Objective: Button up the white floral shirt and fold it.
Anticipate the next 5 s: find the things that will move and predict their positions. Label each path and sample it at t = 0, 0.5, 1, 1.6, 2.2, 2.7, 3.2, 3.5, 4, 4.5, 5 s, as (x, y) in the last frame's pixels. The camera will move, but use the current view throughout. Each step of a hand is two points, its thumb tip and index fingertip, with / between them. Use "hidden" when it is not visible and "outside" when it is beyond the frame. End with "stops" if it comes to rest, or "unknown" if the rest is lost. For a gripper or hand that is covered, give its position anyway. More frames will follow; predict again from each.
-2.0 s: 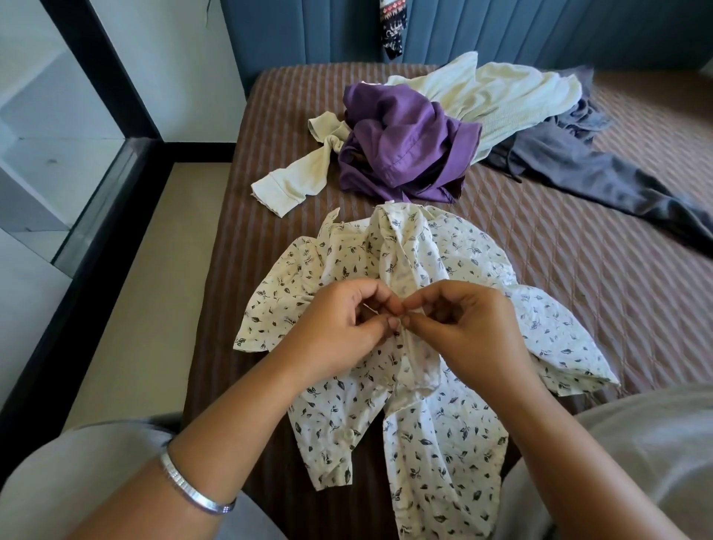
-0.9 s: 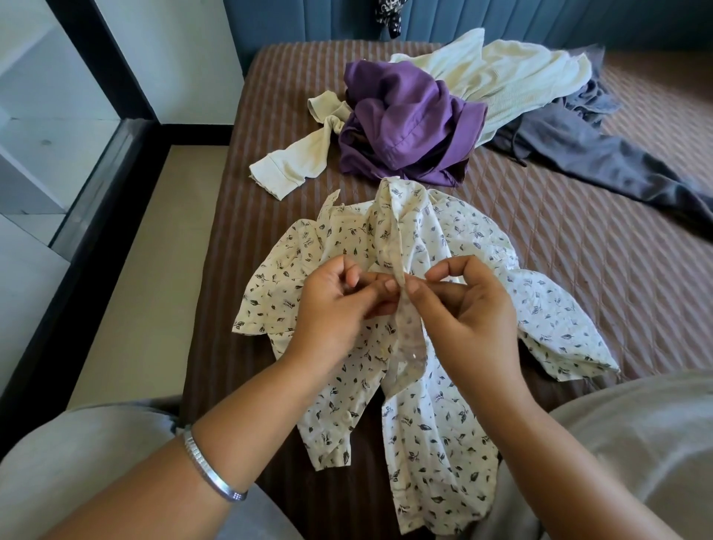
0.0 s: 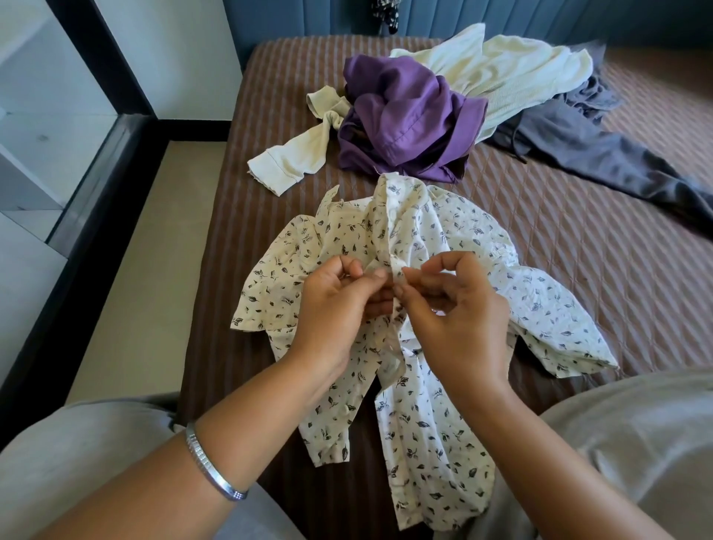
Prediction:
left hand: (391, 275)/(367, 277) (396, 274)/(356, 268) (388, 277)/(360, 270) (372, 235)/(355, 234) (365, 305)/(373, 279) (373, 318)/(379, 307) (377, 303)/(375, 311) (381, 315)/(390, 311) (388, 317)/(403, 312) (387, 316)/(383, 297) (381, 309)/(371, 299)
right hand: (397, 287)/(421, 275) (390, 285)/(415, 271) (408, 277)/(415, 268) (388, 304)/(371, 289) (370, 319)/(398, 295) (399, 320)/(399, 289) (386, 316)/(415, 292) (413, 294)/(422, 305) (413, 315)/(424, 295) (395, 322)/(415, 307) (395, 312)/(419, 301)

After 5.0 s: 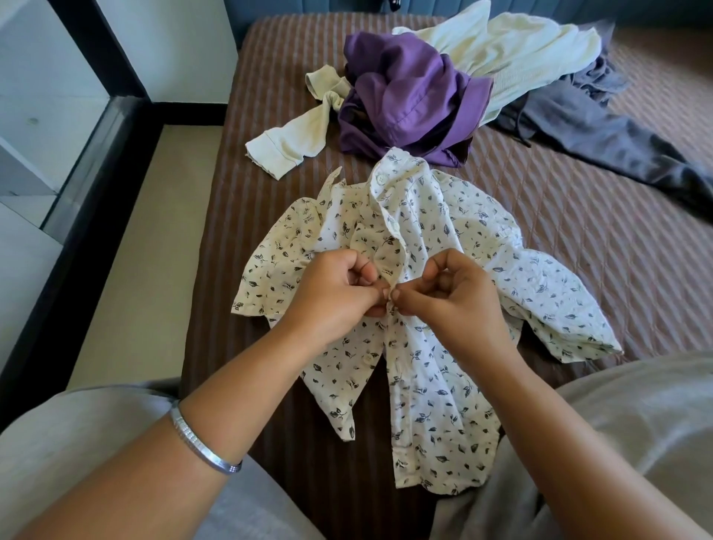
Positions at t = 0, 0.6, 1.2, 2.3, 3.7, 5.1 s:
white floral shirt: (405, 292) (406, 291) (407, 288) (410, 269) stops
left hand: (384, 293)/(374, 282) (404, 282)/(384, 266) (390, 268)/(373, 255) (382, 290)/(388, 277) (391, 286)/(374, 277) (382, 271)/(368, 268)
right hand: (398, 296)/(423, 285) (393, 293)/(410, 289) (400, 271)/(420, 268) (414, 287)/(417, 301) (386, 291)/(388, 289) (399, 278)/(395, 281)

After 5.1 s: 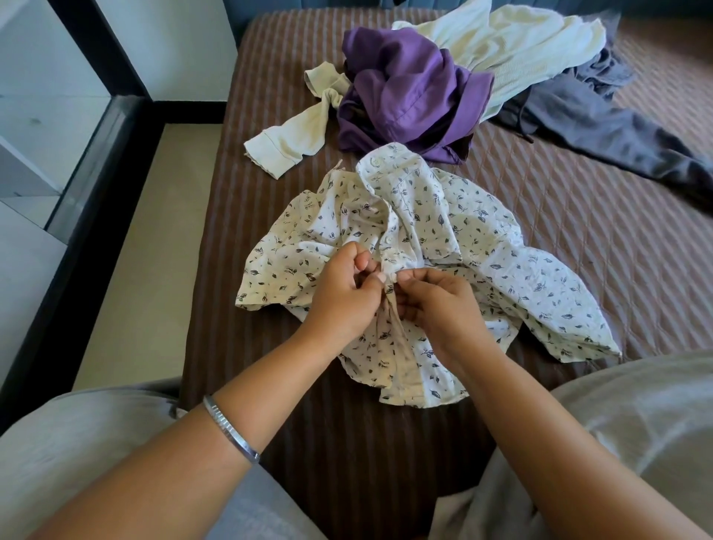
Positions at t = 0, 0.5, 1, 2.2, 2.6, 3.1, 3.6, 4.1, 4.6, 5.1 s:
white floral shirt: (410, 267) (409, 267) (407, 272) (403, 287) (412, 295) (412, 293) (434, 293) (447, 309) (454, 225) hidden
left hand: (381, 271)/(365, 269) (372, 280)/(371, 266) (384, 368)/(374, 323) (348, 263)/(352, 240) (364, 340)/(349, 350) (387, 215)/(374, 211) (380, 278)/(392, 252) (391, 281)/(359, 284) outside unknown
right hand: (398, 277)/(393, 281) (413, 298)/(401, 298) (418, 325)/(405, 315) (416, 255)/(419, 250) (462, 285)/(464, 294) (424, 237)/(426, 222) (519, 254)/(488, 240) (497, 254)/(512, 269) outside unknown

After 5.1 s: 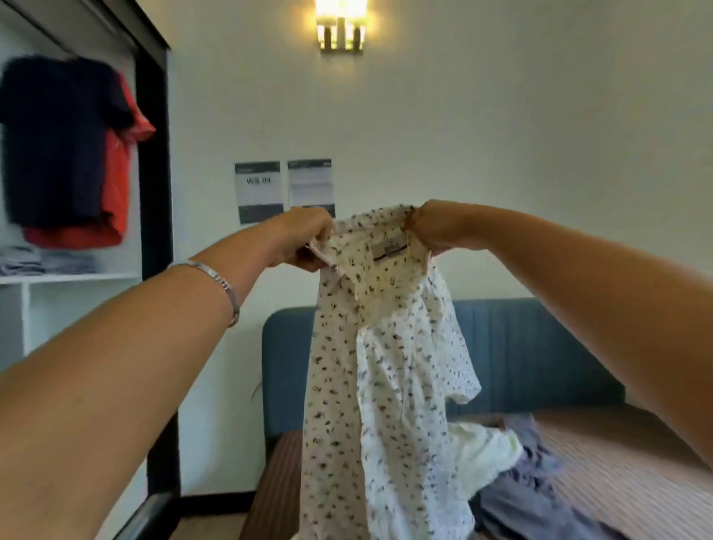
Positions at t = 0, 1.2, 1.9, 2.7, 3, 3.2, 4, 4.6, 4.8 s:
white floral shirt: (384, 401) (366, 356) (362, 337) (380, 427) outside outside outside (372, 386) (375, 450)
left hand: (319, 243)/(326, 244) (274, 171)/(272, 162) (252, 143)/(259, 160) (285, 223)/(278, 237) (283, 431)/(271, 413) outside outside (284, 406)/(286, 395) (261, 469)/(267, 472)
right hand: (415, 229)/(413, 243) (479, 178)/(480, 167) (512, 159)/(496, 160) (496, 233)/(491, 229) (489, 421)/(491, 412) outside outside (464, 397)/(456, 392) (480, 476)/(471, 472)

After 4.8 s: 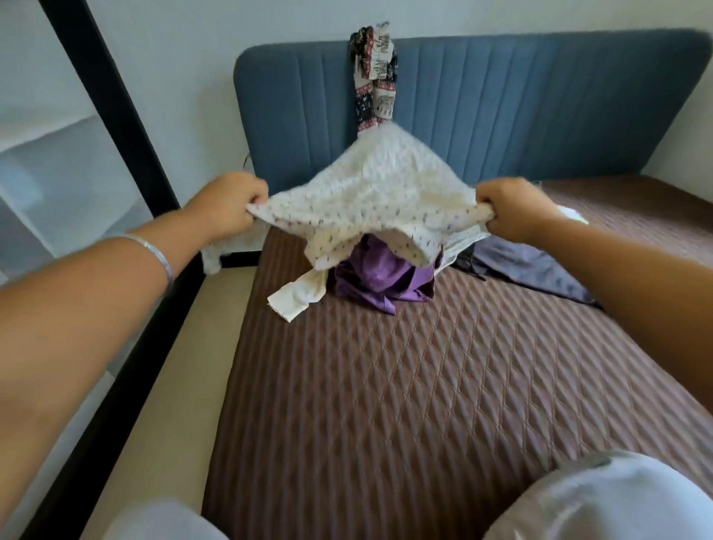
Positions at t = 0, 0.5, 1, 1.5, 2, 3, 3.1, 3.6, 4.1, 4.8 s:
white floral shirt: (379, 191) (377, 323) (374, 373) (366, 388) (363, 413) (364, 416) (358, 415) (354, 414) (366, 401) (349, 410)
left hand: (248, 210)/(255, 213) (245, 390)/(276, 395) (272, 497)/(307, 448) (267, 495)/(294, 504) (428, 428)/(411, 390) (400, 387)/(440, 406) (378, 379)/(424, 410) (364, 409)/(358, 389) (208, 433)/(225, 472) (128, 458)/(145, 444)
right hand: (496, 217)/(486, 214) (487, 395)/(461, 372) (485, 513)/(453, 452) (476, 482)/(458, 484) (510, 411)/(556, 362) (468, 378)/(448, 393) (460, 399)/(442, 404) (444, 443)/(447, 444) (245, 444)/(267, 396) (213, 473)/(233, 416)

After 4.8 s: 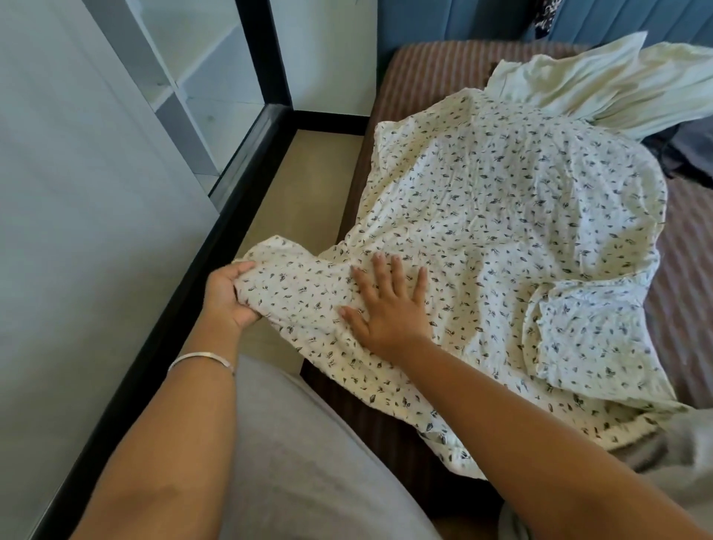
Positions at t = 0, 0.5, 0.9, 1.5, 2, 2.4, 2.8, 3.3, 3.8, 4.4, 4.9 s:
white floral shirt: (490, 278) (510, 284) (505, 288) (521, 253) (529, 197) (521, 200) (514, 255) (522, 263) (525, 273) (510, 267) (503, 266)
left hand: (265, 267)/(275, 261) (455, 304)/(449, 302) (455, 428)/(446, 319) (414, 340)/(425, 344) (427, 232)/(450, 169) (399, 275)/(455, 232) (435, 370)/(434, 344) (596, 341)/(575, 282) (591, 337)/(571, 283) (577, 324)/(547, 270) (566, 274)/(522, 244)
right hand: (342, 301)/(360, 257) (429, 268)/(434, 273) (523, 410)/(533, 310) (598, 351)/(548, 334) (606, 230)/(603, 193) (586, 293)/(562, 242) (644, 372)/(578, 334) (653, 327)/(641, 316) (682, 366)/outside (599, 325)/(609, 281) (591, 324)/(603, 274)

